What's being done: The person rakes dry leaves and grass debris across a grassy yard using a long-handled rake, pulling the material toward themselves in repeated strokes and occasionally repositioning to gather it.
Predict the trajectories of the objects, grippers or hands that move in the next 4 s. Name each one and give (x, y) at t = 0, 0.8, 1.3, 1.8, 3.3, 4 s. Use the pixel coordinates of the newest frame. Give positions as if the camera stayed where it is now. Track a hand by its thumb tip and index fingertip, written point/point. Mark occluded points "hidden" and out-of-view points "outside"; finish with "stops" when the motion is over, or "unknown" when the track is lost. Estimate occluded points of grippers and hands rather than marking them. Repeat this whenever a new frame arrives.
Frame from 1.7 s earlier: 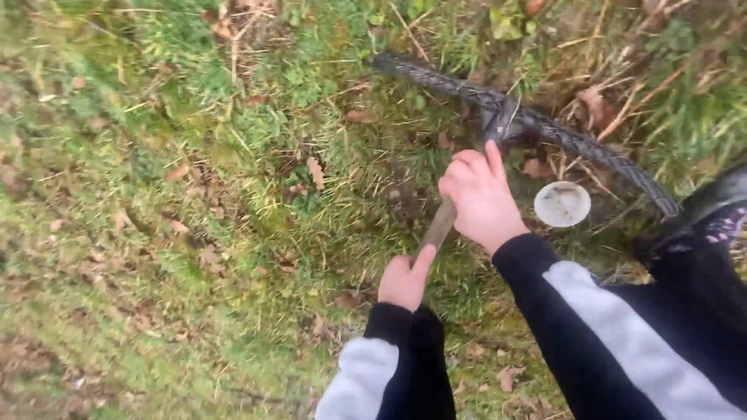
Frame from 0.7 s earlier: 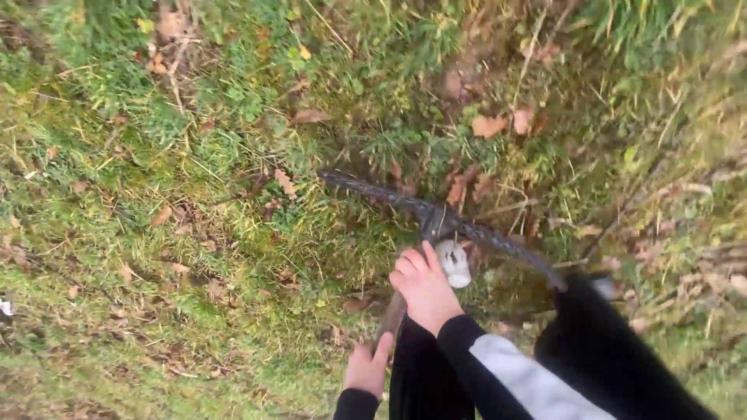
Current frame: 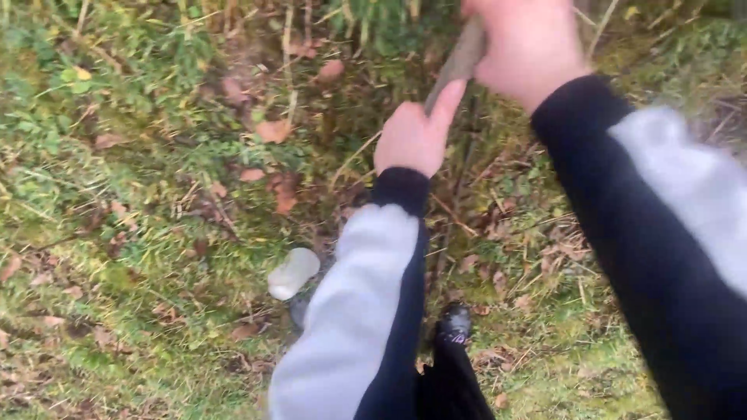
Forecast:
black rake with wooden handle: (467, 52) (435, 215) (626, 107) (477, 266) (497, 310) (620, 270)
long dark twig: hidden hidden (505, 171) (505, 171) (505, 171) (543, 234)
left hand: (456, 84)/(436, 135) (419, 312)/(416, 329) (608, 155)/(578, 187) (461, 349)/(452, 365) (472, 380)/(464, 380) (576, 326)/(566, 347)

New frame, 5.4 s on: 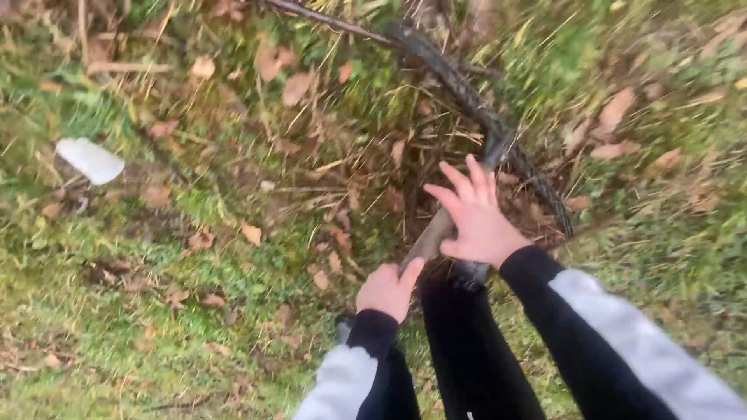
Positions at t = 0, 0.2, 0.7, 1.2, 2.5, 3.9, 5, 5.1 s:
black rake with wooden handle: (473, 181) (394, 238) (253, 375) (248, 369) (324, 321) (293, 357) outside outside
clump of dry leaves and grass: (449, 192) (395, 212) (373, 279) (357, 282) (343, 288) (282, 341) outside outside
long dark twig: (333, 21) (215, 96) (176, 374) (94, 409) (145, 300) (188, 360) (74, 411) (74, 411)
left hand: (419, 255)/(401, 277) (351, 320)/(349, 339) outside outside (323, 396)/(330, 419) (275, 419)/outside outside outside
right hand: (448, 244)/(427, 189) (375, 301)/(347, 249) outside outside (317, 363)/(307, 354) (289, 389)/(283, 387) outside outside

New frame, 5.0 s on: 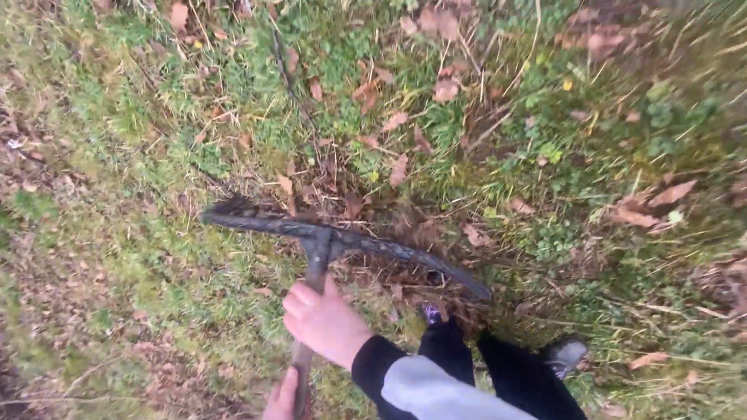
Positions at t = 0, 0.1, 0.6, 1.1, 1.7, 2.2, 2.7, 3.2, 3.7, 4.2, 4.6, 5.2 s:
black rake with wooden handle: (315, 278) (311, 265) (406, 151) outside outside outside outside outside outside outside outside outside
white plastic cup: hidden hidden hidden outside outside outside outside (467, 43) (404, 108) stops
clump of dry leaves and grass: (391, 257) (394, 261) (357, 191) hidden hidden hidden hidden hidden hidden hidden hidden hidden
left hand: (296, 369)/(308, 393) (310, 356)/(323, 376) (389, 240)/(404, 285) outside outside/(493, 14) outside outside outside outside/(165, 51) outside outside outside
right hand: (321, 333)/(300, 316) (320, 322)/(297, 310) (404, 197)/(392, 188) outside outside outside outside outside outside outside outside outside

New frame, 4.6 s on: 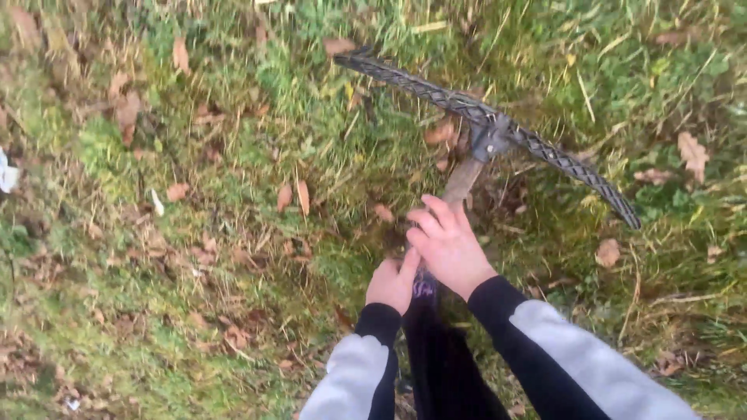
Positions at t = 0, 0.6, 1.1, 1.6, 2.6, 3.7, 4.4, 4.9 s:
black rake with wooden handle: (462, 181) outside (258, 253) (136, 90) (232, 205) (259, 293) (265, 327) (282, 308)
pile of brown leaves and straw: hidden hidden (250, 266) (220, 311) (220, 311) (220, 311) (234, 311) (213, 324)
left hand: (421, 242)/(418, 271) (306, 72)/(313, 119) (228, 320)/(230, 345) (132, 160)/(159, 187) (214, 275)/(231, 293) (241, 351)/(253, 365) (247, 387)/(251, 389) (252, 364)/(262, 369)
right hand: (420, 238)/(417, 234) (319, 70)/(315, 63) (226, 312)/(222, 299) (170, 158)/(170, 155) (214, 264)/(210, 261) (241, 341)/(238, 342) (244, 381)/(241, 379) (263, 356)/(257, 353)

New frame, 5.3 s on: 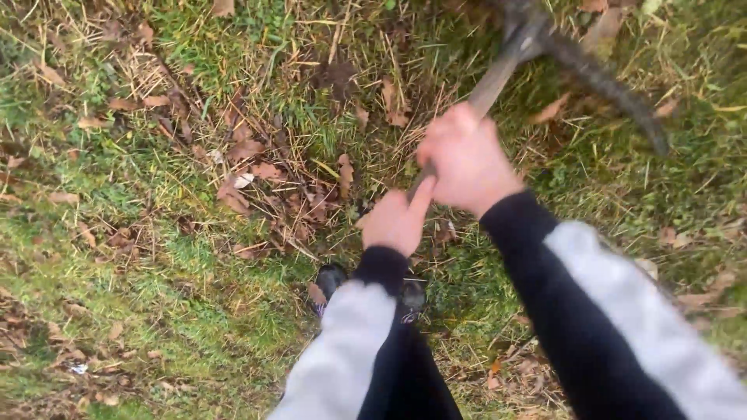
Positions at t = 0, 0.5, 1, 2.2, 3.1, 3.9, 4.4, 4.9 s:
black rake with wooden handle: (490, 87) (376, 252) (242, 68) (276, 173) (416, 211) (346, 315) (527, 293) (370, 349)
pile of brown leaves and straw: (280, 187) (290, 196) (260, 275) stops
left hand: (428, 179)/(425, 217) (343, 328)/(336, 345) (231, 144)/(260, 171) (241, 250)/(262, 277) (360, 275)/(355, 282) (312, 376)/(310, 392) (475, 328)/(453, 327) (331, 408)/(321, 407)
right hand: (437, 174)/(433, 179) (346, 318)/(340, 311) (260, 134)/(252, 134) (284, 222)/(277, 219) (376, 249)/(374, 254) (326, 365)/(322, 360) (490, 298)/(487, 296) (352, 398)/(346, 393)

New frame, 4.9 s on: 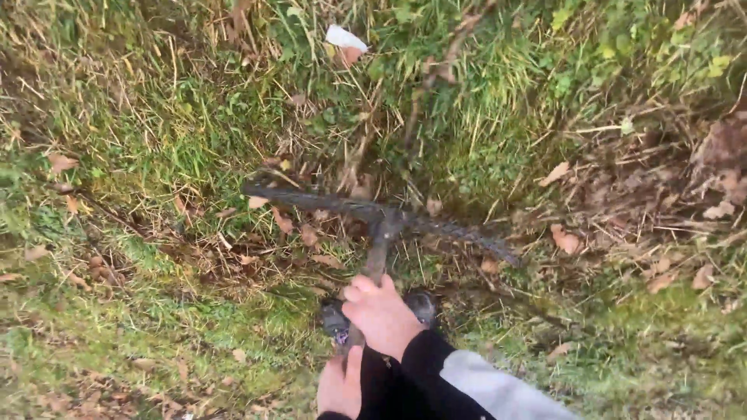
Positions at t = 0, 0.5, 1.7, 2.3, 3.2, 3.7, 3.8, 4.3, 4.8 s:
black rake with wooden handle: (376, 261) (475, 93) (469, 213) (397, 335) (632, 215) (643, 254) outside (698, 228) (449, 347)
tangle of dead grass and leaves: (654, 204) (654, 204) (654, 204) (654, 204) outside (741, 310) (741, 313) (595, 292) (487, 364)
left hand: (357, 346)/(358, 354) (464, 122)/(451, 171) (439, 263)/(436, 282) (375, 400)/(365, 411) (591, 289)/(576, 323) (592, 326)/(575, 349) (661, 270)/(635, 299) (643, 302)/(614, 316) (421, 404)/(408, 415)
right hand: (365, 321)/(356, 317) (484, 91)/(475, 98) (456, 235)/(448, 225) (390, 388)/(380, 374) (595, 268)/(585, 266) (615, 304)/(607, 304) (676, 248)/(675, 251) (646, 264)/(630, 267) (435, 388)/(427, 382)

